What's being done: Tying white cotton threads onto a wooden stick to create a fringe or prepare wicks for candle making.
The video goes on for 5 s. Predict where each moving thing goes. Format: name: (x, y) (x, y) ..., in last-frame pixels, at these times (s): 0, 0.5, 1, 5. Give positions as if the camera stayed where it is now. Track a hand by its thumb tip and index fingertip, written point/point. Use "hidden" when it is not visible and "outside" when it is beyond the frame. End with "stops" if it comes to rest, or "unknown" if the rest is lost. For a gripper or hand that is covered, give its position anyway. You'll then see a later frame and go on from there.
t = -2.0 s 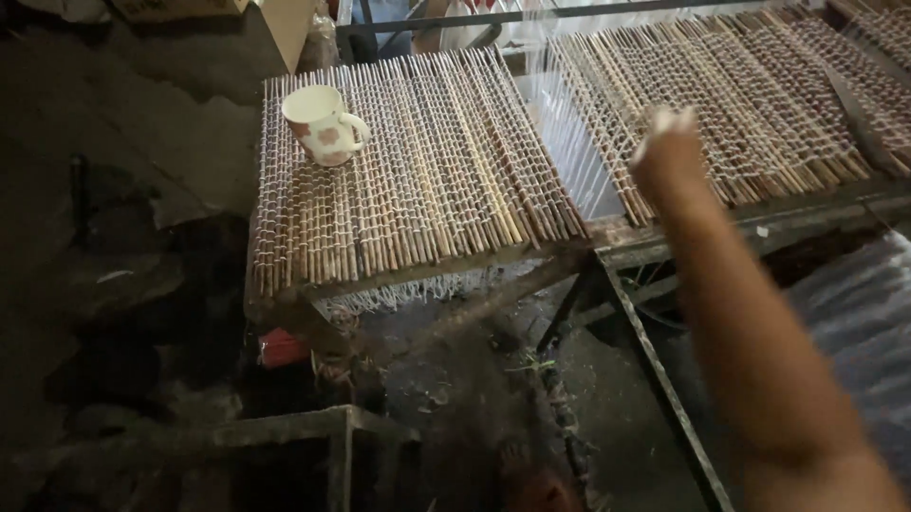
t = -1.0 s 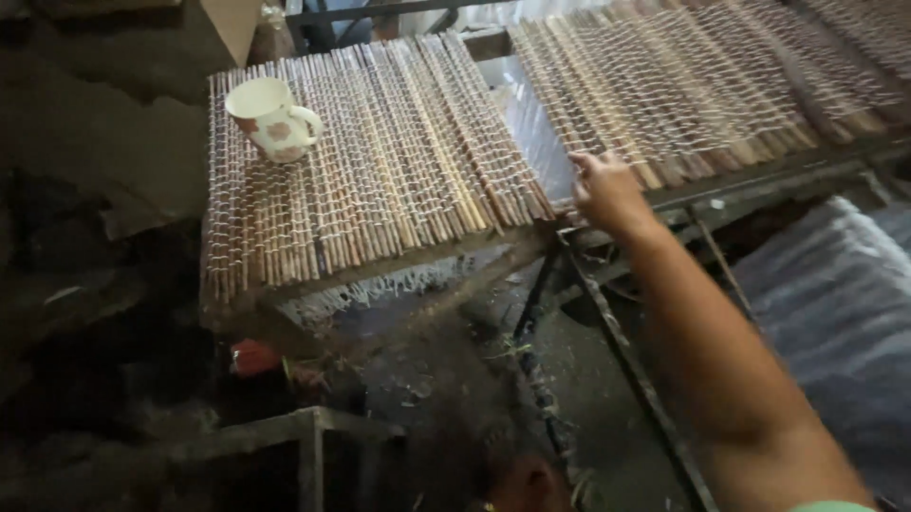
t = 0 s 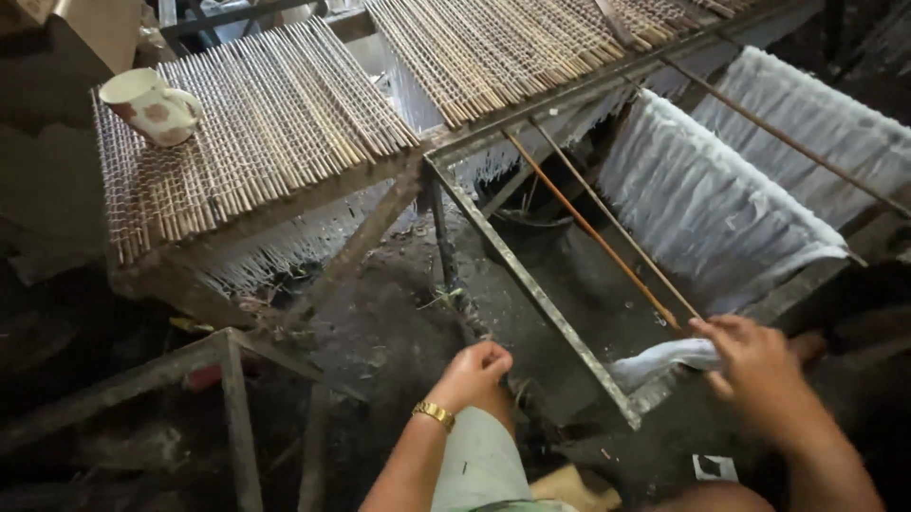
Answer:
bundle of white cotton threads: (665, 358) (688, 353) (638, 320) (417, 332)
left hand: (509, 361)/(508, 366) (577, 344)/(577, 341) (638, 301)/(635, 262) (380, 306)/(336, 289)
right hand: (712, 379)/(697, 324) (769, 378)/(748, 348) (690, 295)/(687, 260) unknown

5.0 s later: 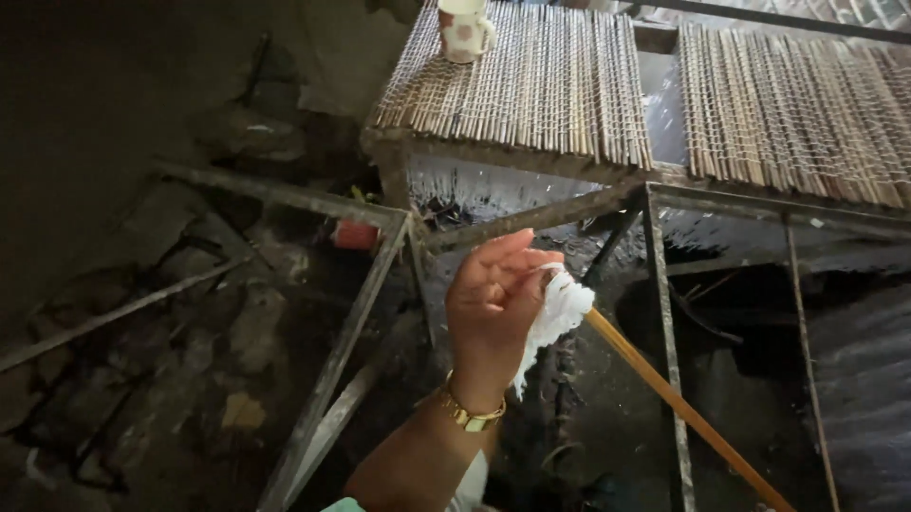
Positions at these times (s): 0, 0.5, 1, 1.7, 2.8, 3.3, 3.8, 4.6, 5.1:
orange-brown wooden stick: hidden hidden (614, 372) (472, 317) (571, 378) (559, 334) (638, 411) (625, 509) (597, 500)
bundle of white cotton threads: (555, 316) (510, 332) (521, 365) (431, 302) (557, 397) (575, 391) (587, 445) outside outside
left hand: (548, 272)/(525, 234) (513, 295)/(499, 218) (538, 368)/(555, 318) (393, 244)/(403, 226) (545, 329)/(544, 314) (578, 346)/(600, 305) (528, 319)/(547, 332) (348, 226)/(331, 200) (323, 244)/(307, 217)

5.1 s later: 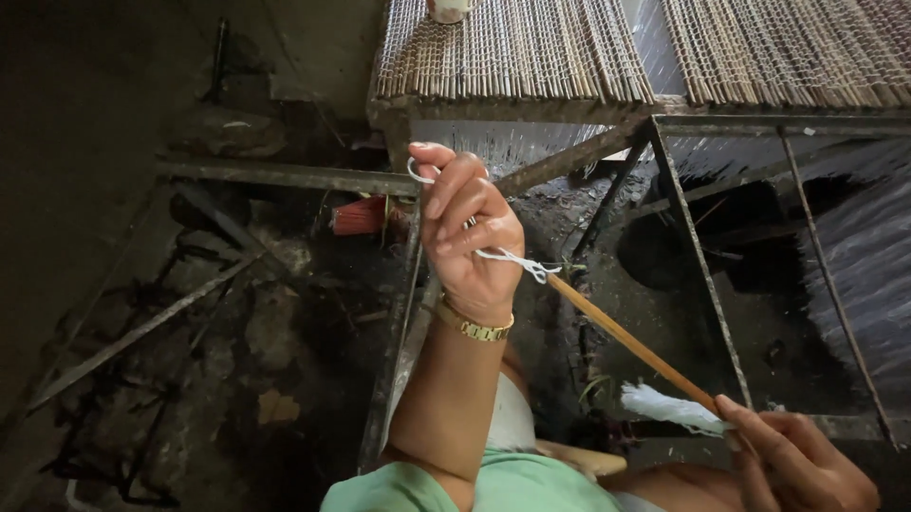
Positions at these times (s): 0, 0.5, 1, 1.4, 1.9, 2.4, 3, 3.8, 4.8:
orange-brown wooden stick: (683, 384) (676, 380) (663, 390) (745, 330) (752, 282) (750, 262) (740, 263) (717, 254) (725, 242)
bundle of white cotton threads: (673, 410) (655, 415) (637, 435) (683, 376) (713, 354) (710, 321) (706, 322) (709, 330) (721, 313)
left hand: (428, 179)/(415, 153) (453, 181)/(439, 154) (459, 229)/(453, 242) (535, 201)/(554, 199) (641, 236)/(679, 212) (564, 191)/(600, 188) (681, 258)/(697, 265) (736, 297)/(736, 298) (662, 245)/(661, 240)
right hand: (737, 435)/(717, 396) (726, 426)/(707, 436) (703, 430)/(681, 393) (782, 396)/(780, 356) (801, 329)/(782, 288) (809, 286)/(782, 263) (788, 295)/(779, 288) (777, 286)/(773, 278) (783, 282)/(768, 261)

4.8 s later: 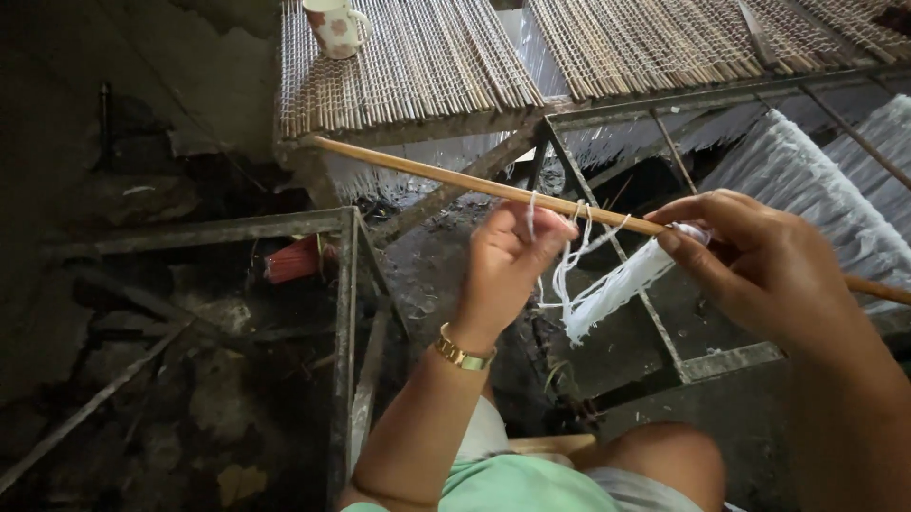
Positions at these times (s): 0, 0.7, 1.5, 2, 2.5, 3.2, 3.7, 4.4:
orange-brown wooden stick: (612, 219) (607, 220) hidden hidden (671, 98) (604, 209) (596, 193) (573, 190)
bundle of white cotton threads: (623, 282) (599, 294) hidden hidden (699, 236) (638, 299) (633, 277) (636, 272)
left hand: (561, 233)/(560, 228) (457, 191)/(472, 207) (456, 216)/(479, 250) (445, 255)/(464, 281) (488, 269)/(483, 280) (663, 262)/(663, 255) (647, 241)/(648, 246) (643, 243)/(641, 239)

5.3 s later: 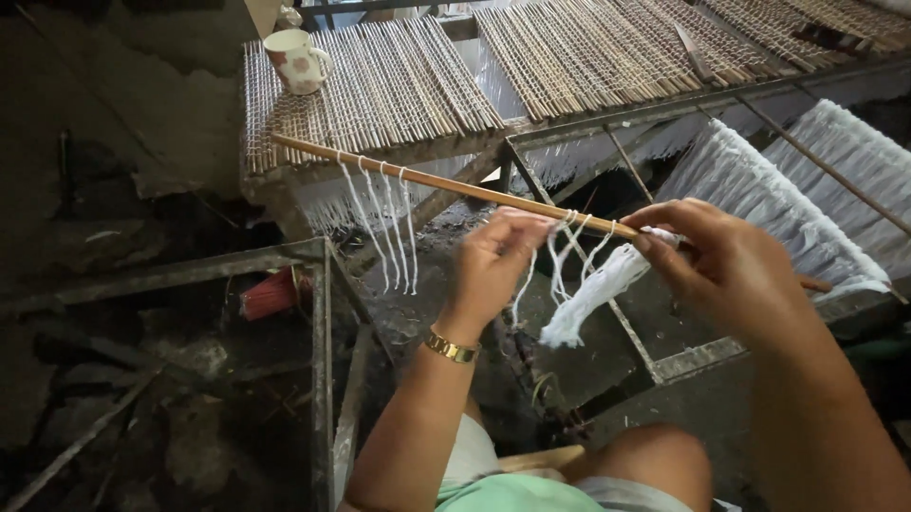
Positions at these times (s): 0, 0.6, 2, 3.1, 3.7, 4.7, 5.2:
orange-brown wooden stick: (549, 212) (535, 198) (571, 205) (537, 193) (524, 194) stops
bundle of white cotton threads: (601, 286) (603, 269) (625, 292) (594, 290) (602, 285) (590, 285) (597, 279)
left hand: (544, 234)/(549, 230) (508, 201)/(520, 222) (624, 237)/(638, 215) (562, 219)/(577, 223) (571, 228)/(582, 230) (602, 246)/(596, 246) (524, 212)/(533, 215)
right hand: (638, 247)/(624, 232) (625, 238)/(609, 228) (668, 249)/(661, 229) (658, 240)/(662, 235) (638, 239)/(636, 231) (631, 233)/(628, 221) (641, 235)/(630, 223)

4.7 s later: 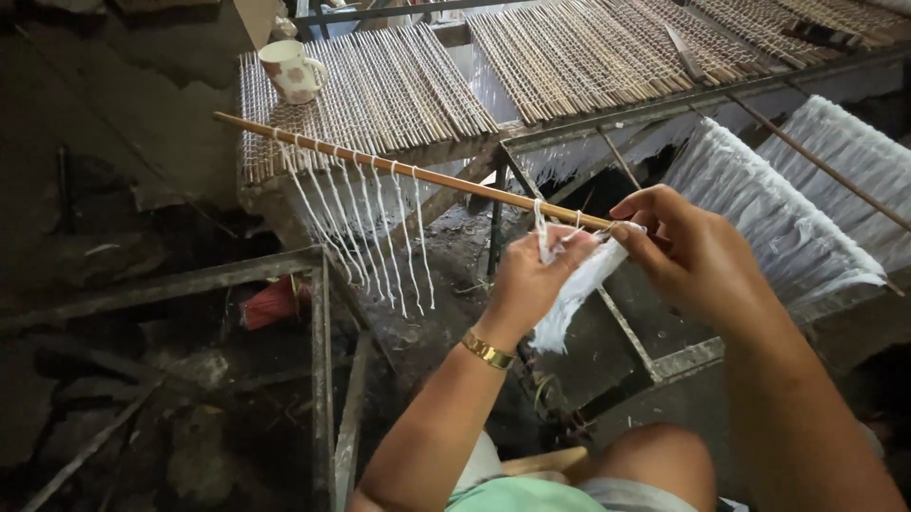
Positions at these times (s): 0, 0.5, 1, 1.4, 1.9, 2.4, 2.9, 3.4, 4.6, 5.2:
orange-brown wooden stick: (505, 198) (509, 195) (487, 190) (484, 184) (509, 187) (547, 102) (499, 191) (481, 182) (474, 166) (461, 171)
bundle of white cotton threads: (581, 284) (588, 279) (586, 288) (594, 280) (596, 276) (620, 257) (599, 289) (603, 291) (610, 282) (601, 291)
left hand: (592, 245)/(587, 245) (514, 214)/(523, 217) (520, 214)/(533, 218) (521, 212)/(528, 239) (466, 196)/(472, 214) (439, 277)/(454, 291) (583, 216)/(604, 211) (545, 235)/(522, 235) (621, 250)/(628, 232) (617, 249)/(620, 248)
right hand: (620, 232)/(616, 220) (629, 234)/(619, 222) (627, 235)/(615, 226) (625, 234)/(612, 226) (646, 231)/(641, 214) (705, 131)/(701, 138) (639, 243)/(632, 240) (655, 226)/(638, 226) (673, 213)/(653, 221) (647, 230)/(644, 225)

